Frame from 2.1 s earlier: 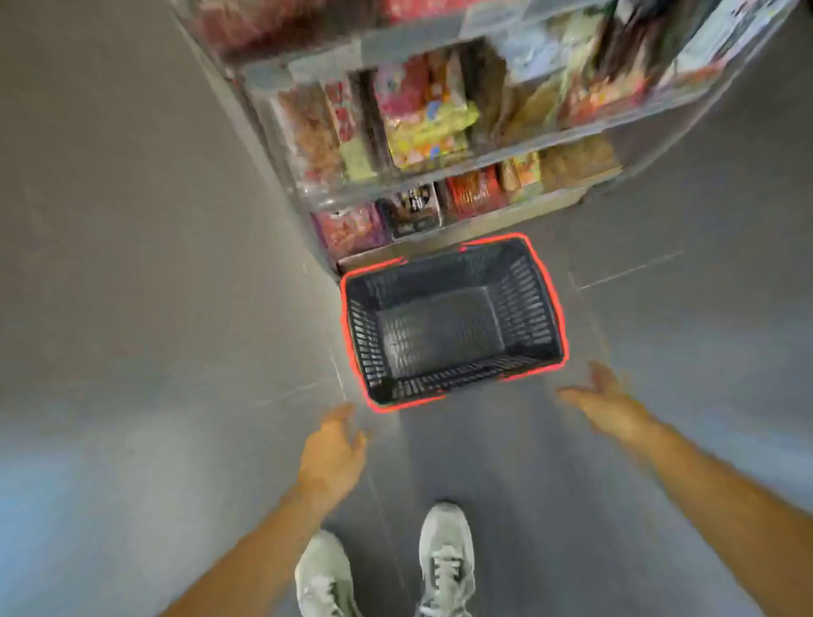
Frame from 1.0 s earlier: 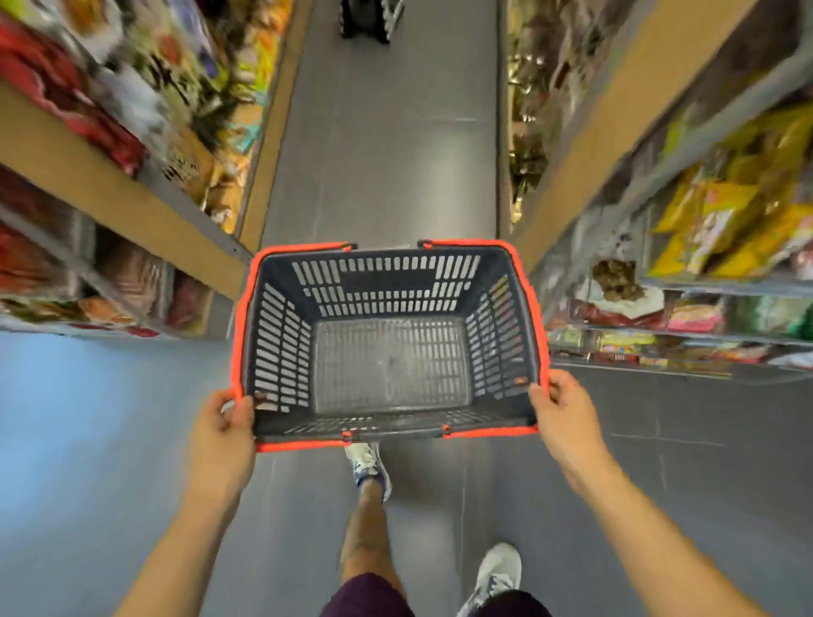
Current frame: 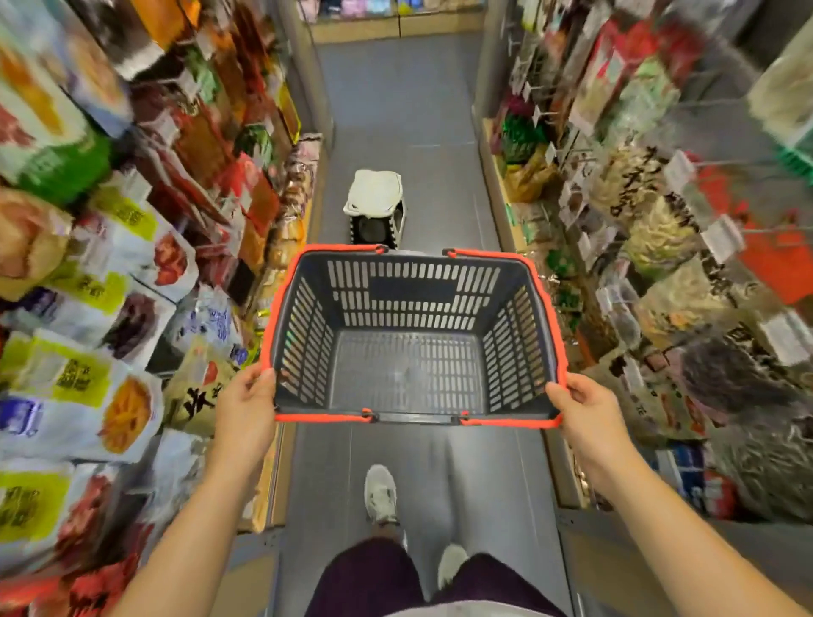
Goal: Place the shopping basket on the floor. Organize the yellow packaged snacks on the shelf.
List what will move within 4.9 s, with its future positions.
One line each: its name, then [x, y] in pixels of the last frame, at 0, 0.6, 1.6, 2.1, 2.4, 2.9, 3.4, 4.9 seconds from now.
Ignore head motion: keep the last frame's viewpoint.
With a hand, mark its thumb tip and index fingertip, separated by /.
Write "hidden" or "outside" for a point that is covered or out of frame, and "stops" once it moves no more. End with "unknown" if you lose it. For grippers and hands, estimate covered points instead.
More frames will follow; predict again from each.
black shopping basket with red handles: [413, 341] [416, 154] [435, 25] [436, 11] [439, 35] [446, 122] [456, 145] [464, 131]
left hand: [267, 370]/[280, 364] [319, 132]/[325, 135] outside/[375, 7] outside [391, 10]/[394, 7] [414, 95]/[421, 93] [439, 119]/[439, 118] [483, 126]/[486, 132]
right hand: [548, 386]/[538, 378] [507, 148]/[497, 163] [495, 14]/[493, 16] [484, 7]/[485, 6] [475, 25]/[472, 26] [456, 129]/[457, 130] [454, 153]/[459, 153] [496, 162]/[494, 165]

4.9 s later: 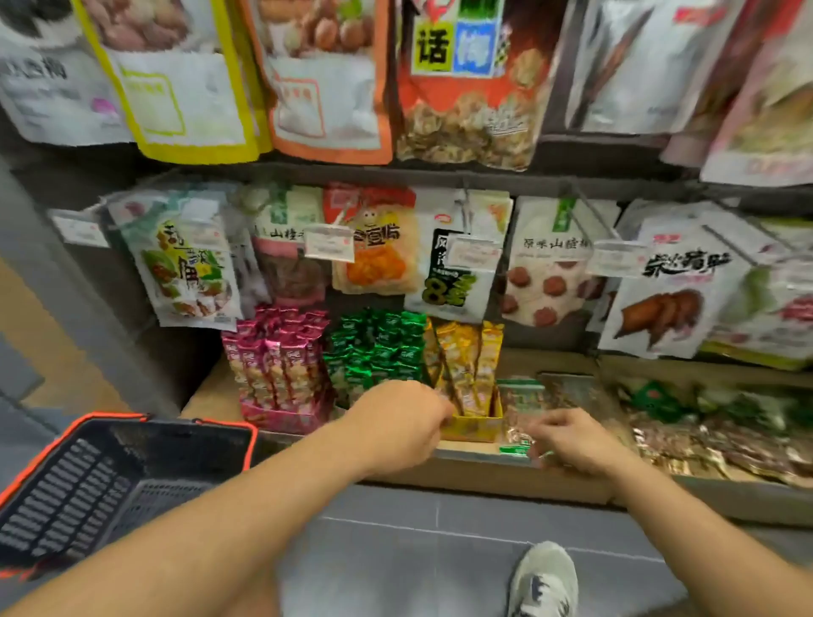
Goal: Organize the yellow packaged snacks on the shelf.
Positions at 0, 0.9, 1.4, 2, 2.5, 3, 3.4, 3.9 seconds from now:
long yellow snack packet: hidden [489, 365] [496, 364] [486, 350] [498, 360] [499, 355] [499, 344] [475, 368]
left hand: [432, 419]/[439, 419] [497, 347]/[512, 346] [437, 314]/[460, 304] [456, 348]/[467, 322] [470, 360]/[484, 350] [476, 350]/[478, 333] [483, 346]/[495, 325] [485, 332]/[494, 324]
right hand: [529, 430]/[527, 439] [470, 406]/[482, 365] [519, 391]/[515, 390] [510, 368]/[509, 375] [498, 376]/[488, 370] [522, 353]/[504, 334] [490, 347]/[507, 324] [465, 354]/[475, 336]

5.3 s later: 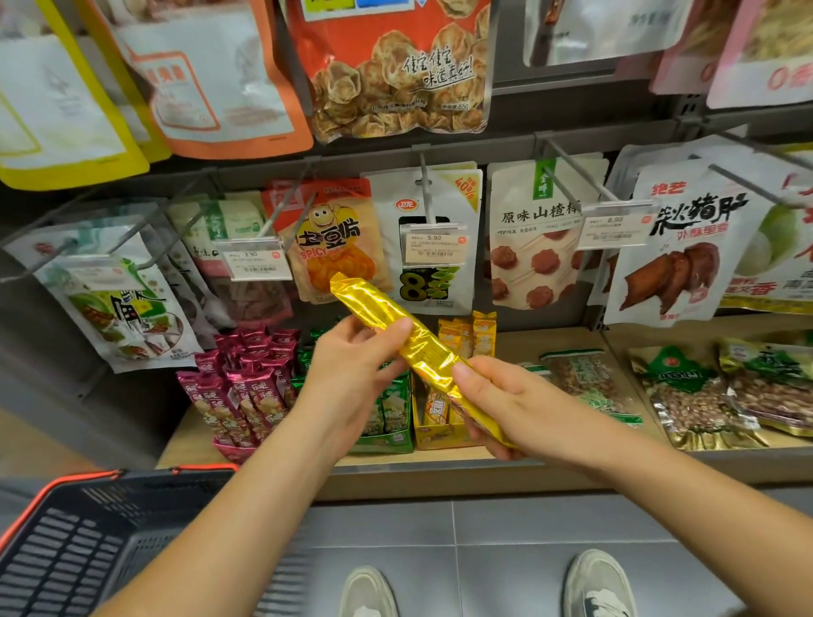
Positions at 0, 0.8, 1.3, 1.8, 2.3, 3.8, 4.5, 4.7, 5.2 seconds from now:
long yellow snack packet: [423, 355] [514, 363] [490, 368] [528, 391] [560, 416] [492, 362] [484, 328] stops
long yellow snack packet: hidden hidden hidden hidden hidden hidden [475, 361] [484, 361] [533, 402]
left hand: [407, 323]/[401, 315] [477, 423]/[475, 404] [415, 354]/[430, 345] [462, 345]/[496, 333] [485, 350]/[504, 341] [452, 344]/[485, 315] [460, 353]/[477, 316] [468, 338]/[475, 301] [458, 313]/[468, 321]
right hand: [450, 363]/[448, 393] [532, 325]/[541, 299] [564, 363]/[565, 360] [551, 456]/[547, 403] [511, 361]/[514, 361] [492, 339]/[482, 321] [497, 331]/[502, 278] [489, 331]/[486, 319] [488, 341]/[476, 388]

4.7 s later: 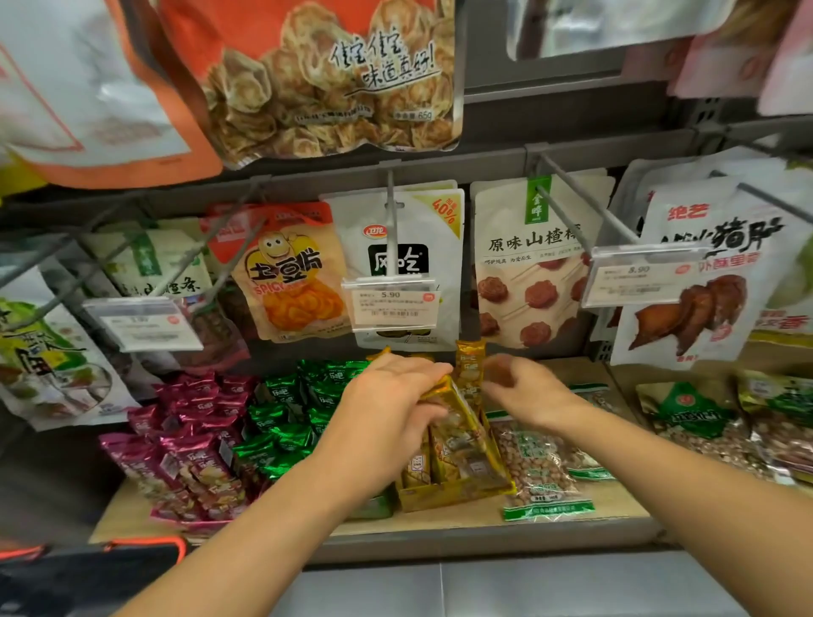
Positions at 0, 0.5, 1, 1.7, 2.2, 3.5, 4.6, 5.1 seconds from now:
long yellow snack packet: [467, 435] [529, 517] [493, 520] [406, 470] [425, 505] [420, 427] [438, 443] [449, 473]
left hand: [446, 405]/[455, 356] [425, 395]/[441, 399] [401, 411]/[398, 390] [350, 416]/[353, 416] [456, 512]/[455, 495] [307, 441]/[321, 394] [329, 438]/[330, 447] [413, 512]/[392, 493]
right hand: [476, 380]/[473, 363] [466, 439]/[454, 485] [447, 455]/[449, 490] [445, 481]/[447, 520] [406, 444]/[404, 424] [494, 421]/[512, 397] [528, 373]/[525, 395] [510, 463]/[494, 394]

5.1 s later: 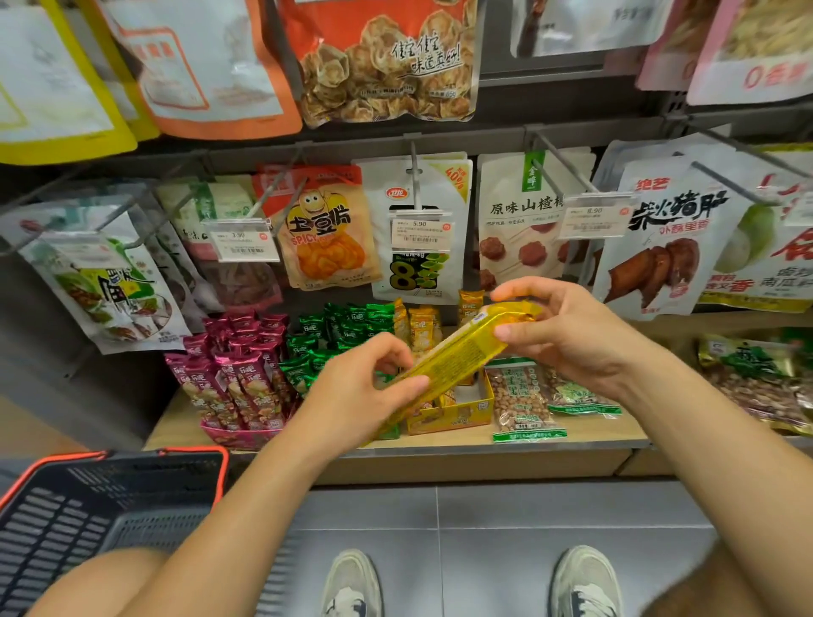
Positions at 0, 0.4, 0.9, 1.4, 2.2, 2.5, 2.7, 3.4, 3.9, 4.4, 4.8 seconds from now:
long yellow snack packet: [455, 359] [453, 395] [478, 418] [429, 386] [481, 349] [475, 347] [487, 332] [492, 311] stops
long yellow snack packet: hidden hidden hidden hidden hidden hidden hidden [446, 371] [446, 371] [433, 346] [440, 354]
left hand: [429, 381]/[414, 368] [451, 394]/[471, 372] [435, 330]/[444, 339] [330, 309]/[336, 327] [400, 319]/[399, 321] [449, 326]/[433, 318] [454, 314]/[444, 315] [454, 316]/[448, 291] [437, 321]/[451, 305] [416, 330]/[423, 301] [436, 332]/[441, 315]
right hand: [498, 343]/[489, 304] [478, 356]/[461, 317] [428, 406]/[430, 351] [455, 409]/[456, 420] [521, 371]/[511, 367] [510, 380]/[505, 383] [499, 396]/[499, 384] [472, 399]/[471, 374] [433, 380]/[446, 363] [432, 378]/[444, 364] [432, 377]/[443, 358]

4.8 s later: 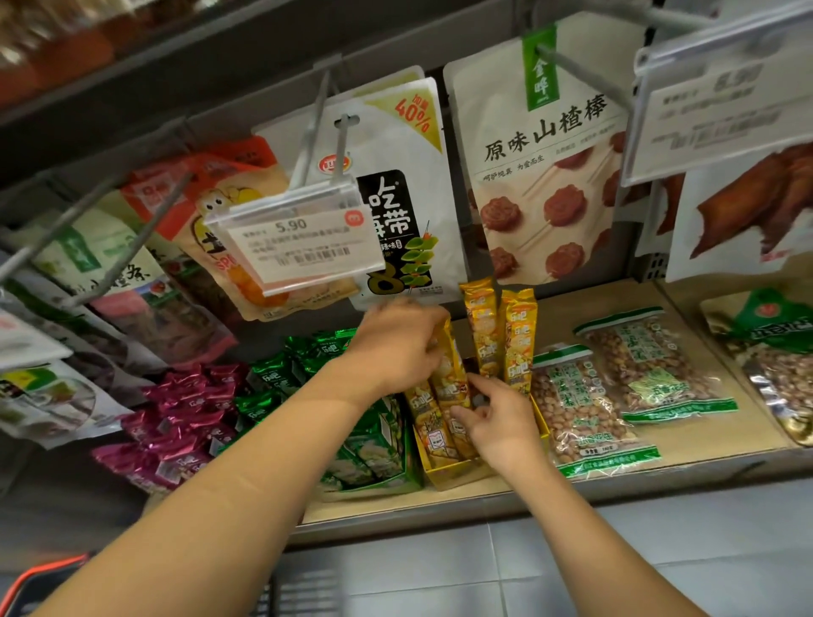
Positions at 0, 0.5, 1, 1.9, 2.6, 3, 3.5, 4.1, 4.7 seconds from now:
long yellow snack packet: [518, 346] [511, 374] [493, 378] hidden hidden hidden hidden hidden hidden
long yellow snack packet: [451, 382] [450, 416] [412, 524] hidden outside outside outside outside outside
left hand: [440, 351]/[444, 323] [438, 414]/[448, 369] [424, 481]/[407, 401] outside [310, 486]/[301, 458] [272, 430]/[293, 445] [249, 408]/[277, 506] [262, 599]/[298, 496] [117, 429]/[181, 355]
right hand: [449, 407]/[461, 374] [487, 375]/[526, 356] [482, 388]/[523, 338] unknown

